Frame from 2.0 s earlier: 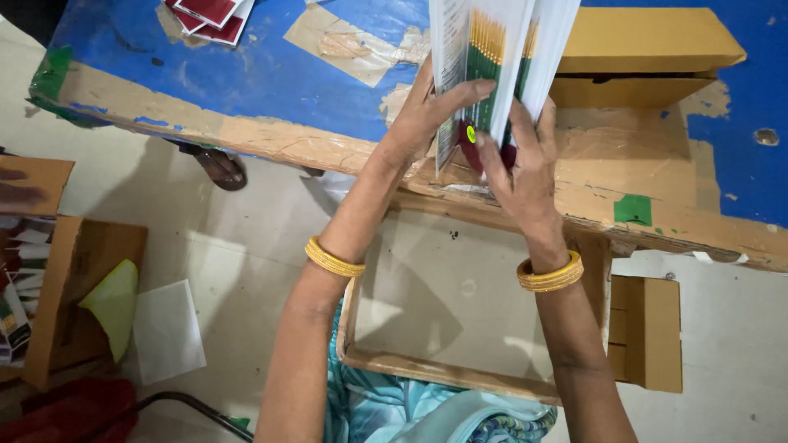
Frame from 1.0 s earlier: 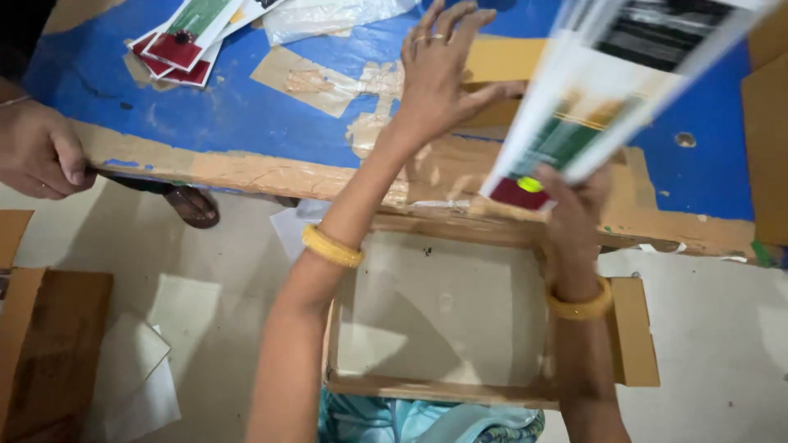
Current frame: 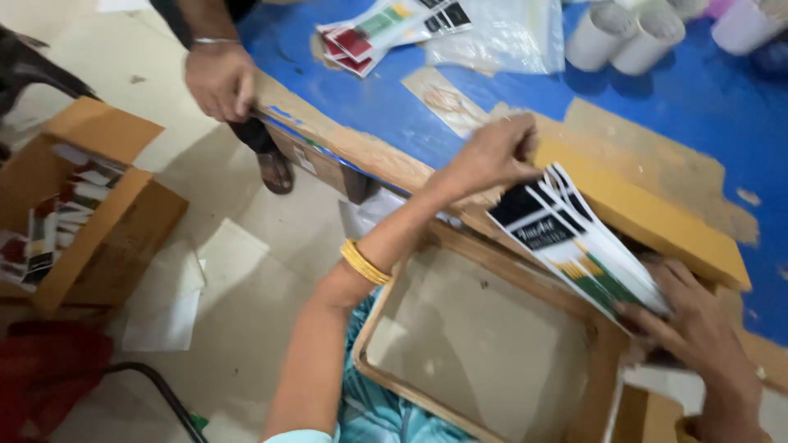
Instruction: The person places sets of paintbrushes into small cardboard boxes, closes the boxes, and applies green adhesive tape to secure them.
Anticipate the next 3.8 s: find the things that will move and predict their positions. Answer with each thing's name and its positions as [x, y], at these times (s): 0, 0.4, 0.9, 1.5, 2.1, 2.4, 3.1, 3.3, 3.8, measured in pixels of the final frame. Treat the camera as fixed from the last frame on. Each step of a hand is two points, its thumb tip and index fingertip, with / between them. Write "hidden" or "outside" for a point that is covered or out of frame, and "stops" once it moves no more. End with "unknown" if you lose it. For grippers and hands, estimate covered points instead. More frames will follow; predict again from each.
bunch of paintbrush packs: [576, 250] [551, 258] [605, 164] [574, 222] [612, 223] [619, 228] hidden hidden hidden
small yellow cardboard box: [640, 228] [625, 203] [635, 252] [636, 236] [626, 235] [621, 237] [578, 224] [581, 219] [598, 226]
left hand: [538, 176]/[532, 146] [548, 178]/[540, 148] [535, 177]/[572, 164] [511, 171]/[531, 147] [523, 180]/[538, 152] [516, 197]/[532, 165] [507, 193]/[500, 174] [500, 201]/[506, 188] [491, 199]/[496, 191]
right hand: [617, 306]/[639, 266] [606, 309]/[617, 267] [645, 229]/[669, 189] [615, 254]/[631, 206] [545, 235]/[520, 206] [646, 238]/[645, 180] [604, 261]/[620, 200] [601, 258]/[616, 202] [614, 254]/[663, 195]

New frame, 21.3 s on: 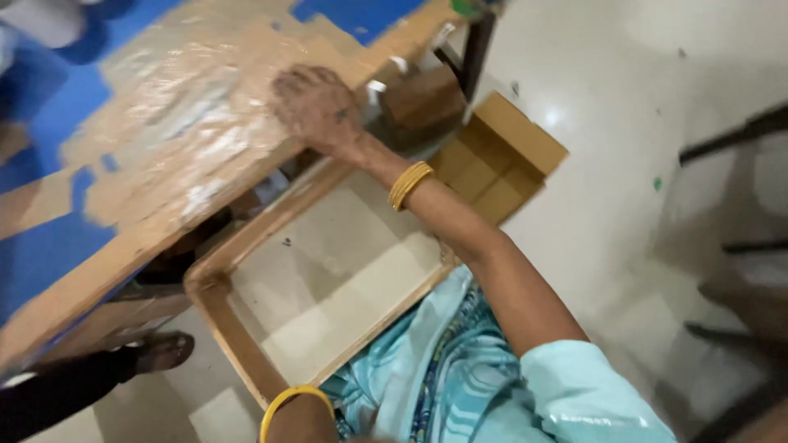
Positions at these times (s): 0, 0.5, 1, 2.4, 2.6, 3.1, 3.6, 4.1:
white tape roll: [49, 18] hidden hidden outside outside outside outside outside
right hand: [272, 106]/[275, 82] [331, 143]/[293, 119] [328, 159]/[306, 139] outside outside outside outside outside

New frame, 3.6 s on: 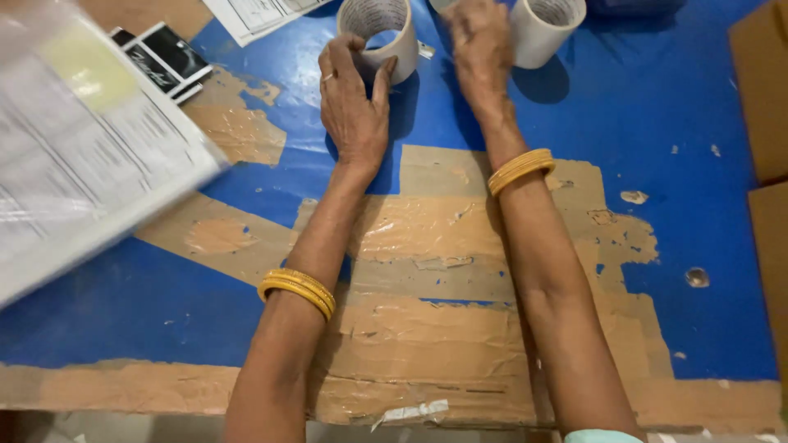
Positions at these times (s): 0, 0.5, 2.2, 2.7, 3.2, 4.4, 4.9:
white tape roll: [378, 37] [417, 24] [441, 10] stops
white tape roll: [545, 28] [545, 28] [545, 28] [545, 28] hidden outside [589, 36]
small metal blade: hidden hidden hidden hidden [723, 245] [762, 305] outside
left hand: [390, 58]/[355, 38] [419, 36]/outside outside outside [417, 46]/[400, 16] outside [633, 315]/[648, 275]
right hand: [444, 32]/[450, 23] [485, 11]/[494, 12] outside unknown

